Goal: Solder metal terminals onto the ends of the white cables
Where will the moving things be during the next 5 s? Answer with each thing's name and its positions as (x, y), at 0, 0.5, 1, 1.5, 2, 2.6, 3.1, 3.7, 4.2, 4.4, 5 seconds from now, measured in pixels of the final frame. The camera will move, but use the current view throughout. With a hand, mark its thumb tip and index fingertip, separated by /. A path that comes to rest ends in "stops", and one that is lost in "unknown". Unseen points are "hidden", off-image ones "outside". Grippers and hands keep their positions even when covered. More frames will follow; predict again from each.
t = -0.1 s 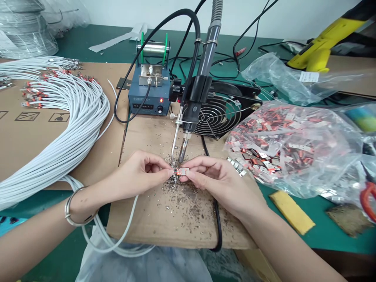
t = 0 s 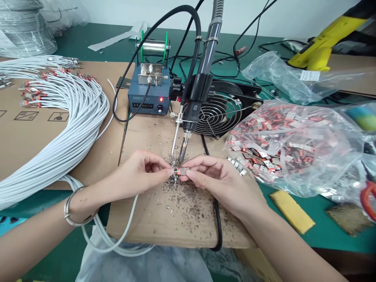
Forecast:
white cable with orange and metal terminal: (132, 214) (132, 216) (166, 244) stops
left hand: (176, 174)/(174, 179) (174, 177)/(172, 184) (174, 227)/(178, 222) (166, 123)/(158, 135) (175, 156)/(172, 159) (176, 157)/(171, 161) (175, 156)/(170, 161) (177, 156)/(170, 161) (177, 158)/(169, 161) (177, 156)/(170, 160) (176, 156)/(172, 157)
right hand: (184, 171)/(180, 168) (183, 176)/(181, 175) (248, 179)/(242, 173) (250, 79)/(231, 72) (157, 107)/(165, 106) (166, 110)/(177, 106) (166, 103)/(178, 112) (162, 104)/(176, 107) (162, 101)/(178, 111) (165, 99)/(176, 110) (169, 101)/(169, 107)

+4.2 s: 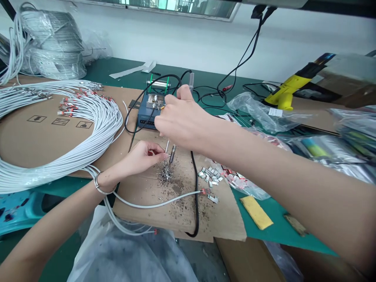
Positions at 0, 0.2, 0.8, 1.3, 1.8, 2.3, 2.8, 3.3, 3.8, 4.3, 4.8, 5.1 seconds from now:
right hand: (163, 122)/(172, 129) (164, 122)/(171, 128) (167, 123)/(167, 126) (167, 122)/(172, 129) (168, 123)/(171, 128) (167, 123)/(175, 129) (169, 122)/(175, 129) (169, 123)/(175, 129) (169, 122)/(172, 128) (169, 125)/(168, 125) stops

